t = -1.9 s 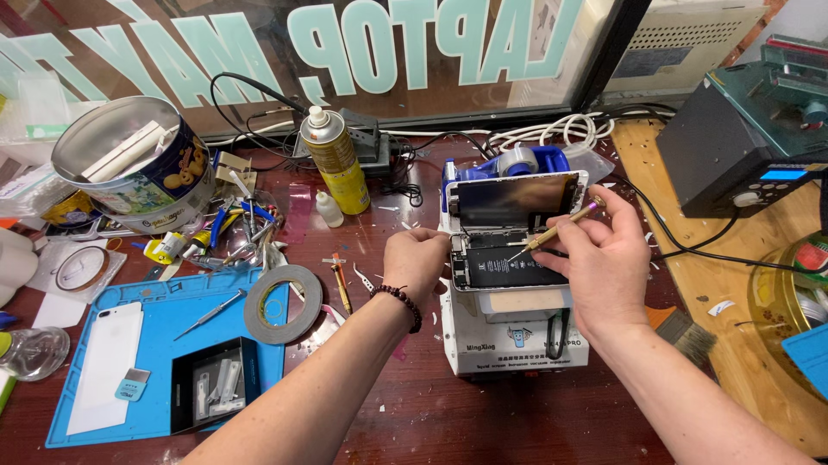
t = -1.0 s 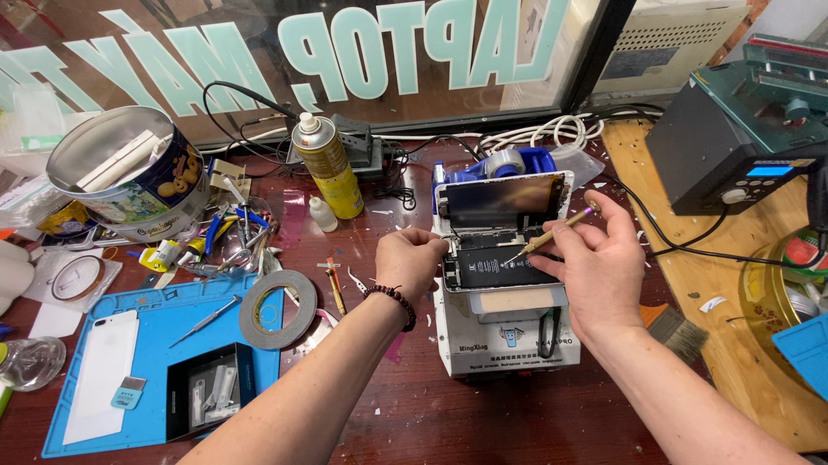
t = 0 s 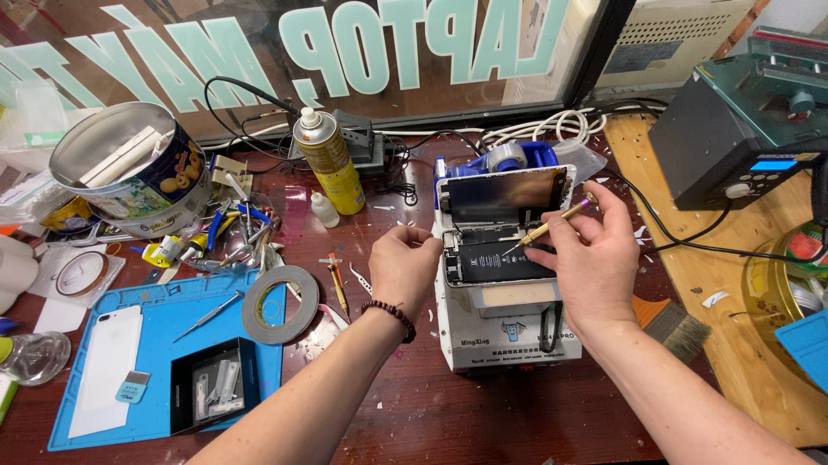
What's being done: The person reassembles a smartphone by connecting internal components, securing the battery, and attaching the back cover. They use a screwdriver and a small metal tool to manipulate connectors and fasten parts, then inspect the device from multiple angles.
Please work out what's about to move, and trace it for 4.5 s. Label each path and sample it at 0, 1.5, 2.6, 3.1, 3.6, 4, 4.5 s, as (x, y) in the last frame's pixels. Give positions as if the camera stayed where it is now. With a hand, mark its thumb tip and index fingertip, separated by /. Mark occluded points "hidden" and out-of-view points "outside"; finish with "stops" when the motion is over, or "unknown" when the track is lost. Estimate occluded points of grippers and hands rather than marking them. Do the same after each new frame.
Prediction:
gold screwdriver with purple band: (546, 227) (464, 200) (507, 208) (509, 186) (381, 140) (345, 194) (339, 263)
left hand: (437, 244)/(435, 244) (414, 232)/(413, 235) (465, 228)/(460, 225) (449, 240)/(447, 242) (314, 212)/(322, 210) (301, 239)/(308, 239) (230, 265)/(234, 268)
right hand: (550, 218)/(577, 186) (448, 180)/(479, 156) (506, 183)/(528, 176) (504, 165)/(533, 132) (341, 125)/(351, 109) (319, 182)/(323, 177) (306, 246)/(317, 238)

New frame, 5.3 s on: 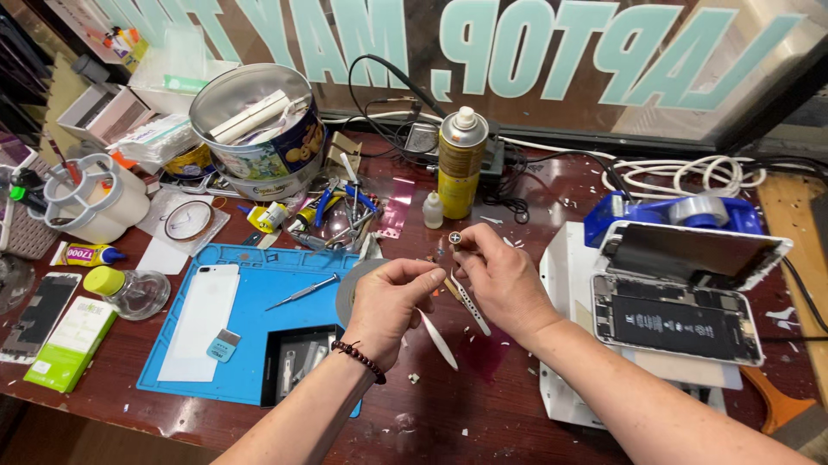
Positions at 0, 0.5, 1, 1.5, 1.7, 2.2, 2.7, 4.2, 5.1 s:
gold precision screwdriver: (457, 252) (710, 220) (825, 280) (825, 276) (825, 272) (809, 272) (682, 260) (651, 268) (636, 275)
left hand: (439, 275)/(438, 274) (640, 303)/(629, 297) (763, 337)/(741, 329) (773, 335)/(752, 327) (773, 331)/(752, 323) (761, 330)/(738, 318) (613, 313)/(606, 301) (609, 290)/(607, 293) (612, 288)/(598, 288)
right hand: (461, 253)/(461, 245) (752, 241)/(808, 178) outside outside outside outside (706, 291)/(782, 230) (664, 297)/(727, 240) (663, 304)/(691, 255)

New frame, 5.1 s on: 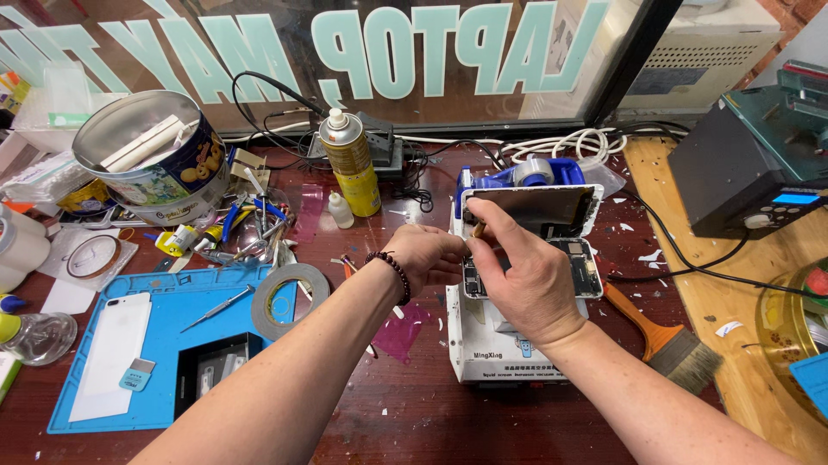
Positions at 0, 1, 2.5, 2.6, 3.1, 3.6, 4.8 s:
gold precision screwdriver: (479, 230) (480, 224) hidden hidden (473, 224) (542, 239) (639, 270)
left hand: (468, 246)/(460, 248) (468, 246)/(463, 248) (470, 246)/(463, 251) (468, 245)/(461, 251) (469, 246)/(462, 251) (464, 266)/(462, 258) (504, 310)/(492, 273)
right hand: (472, 244)/(473, 198) (476, 237)/(479, 194) (466, 239)/(455, 197) (463, 240)/(450, 204) (469, 238)/(474, 189) (540, 233)/(569, 191) (615, 276)/(611, 256)

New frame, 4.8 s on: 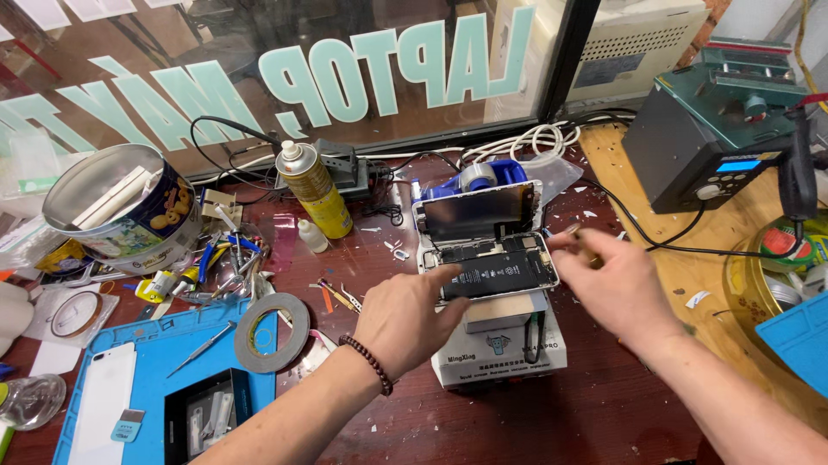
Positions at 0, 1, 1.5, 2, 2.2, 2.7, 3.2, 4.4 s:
gold precision screwdriver: (582, 249) (533, 295) (529, 290) (538, 312) (541, 309) (587, 271) (540, 319) (608, 338)
left hand: (461, 304)/(448, 272) (489, 308)/(458, 288) (486, 302)/(462, 293) (499, 303)/(465, 293) (495, 303)/(466, 285) (499, 338)/(470, 272) (503, 334)/(486, 291) (488, 303)/(479, 285)
right hand: (561, 258)/(557, 240) (516, 300)/(528, 259) (517, 294)/(525, 259) (523, 311)/(522, 275) (522, 312)/(523, 273) (573, 281)/(568, 258) (529, 324)/(516, 281) (609, 253)/(611, 256)

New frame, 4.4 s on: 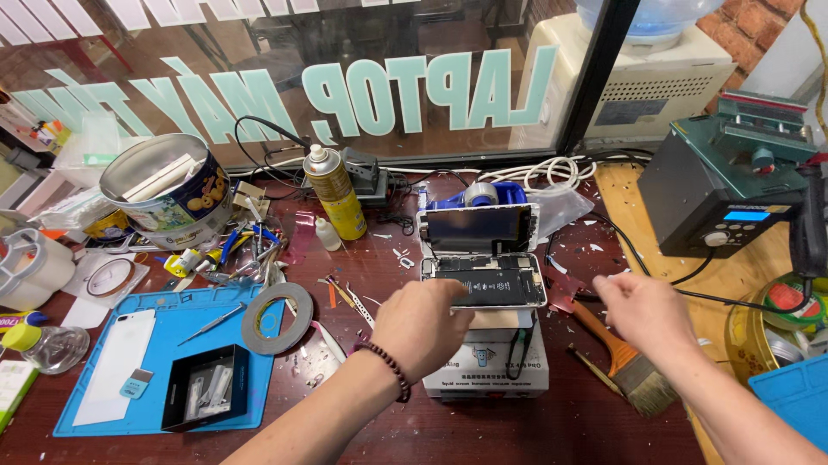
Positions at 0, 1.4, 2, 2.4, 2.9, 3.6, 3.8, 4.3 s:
small white cleaning wipe: (621, 275) (295, 226) (288, 145) (293, 148) (295, 148) (423, 271) (495, 282) (468, 279)
left hand: (466, 314)/(463, 298) (293, 229)/(296, 234) (286, 192)/(295, 200) (285, 182)/(295, 191) (272, 203)/(280, 209) (358, 295)/(371, 290) (409, 320)/(397, 278) (419, 312)/(408, 267)
right hand: (600, 287)/(604, 291) (287, 221)/(291, 210) (289, 145)/(285, 139) (296, 149)/(291, 144) (295, 146)/(292, 143) (419, 279)/(428, 266) (487, 277)/(494, 271) (463, 279)/(467, 273)

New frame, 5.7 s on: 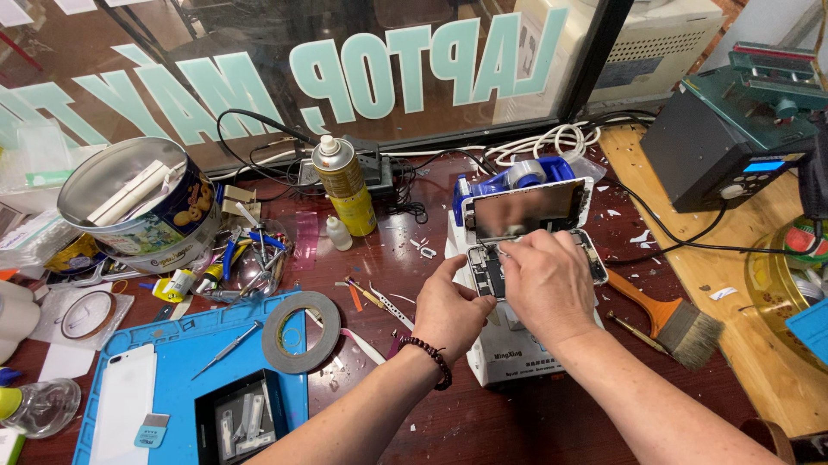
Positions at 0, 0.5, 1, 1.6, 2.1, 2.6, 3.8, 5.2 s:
small white cleaning wipe: (503, 247) (544, 248) (572, 239) (587, 268) (584, 267) (528, 278) (507, 278) (481, 279)
right hand: (510, 256)/(511, 248) (535, 262)/(535, 252) (571, 249)/(569, 238) (595, 265)/(591, 257) (593, 278)/(590, 269) (532, 298)/(528, 289) (513, 290)/(508, 284) (480, 278)/(478, 273)

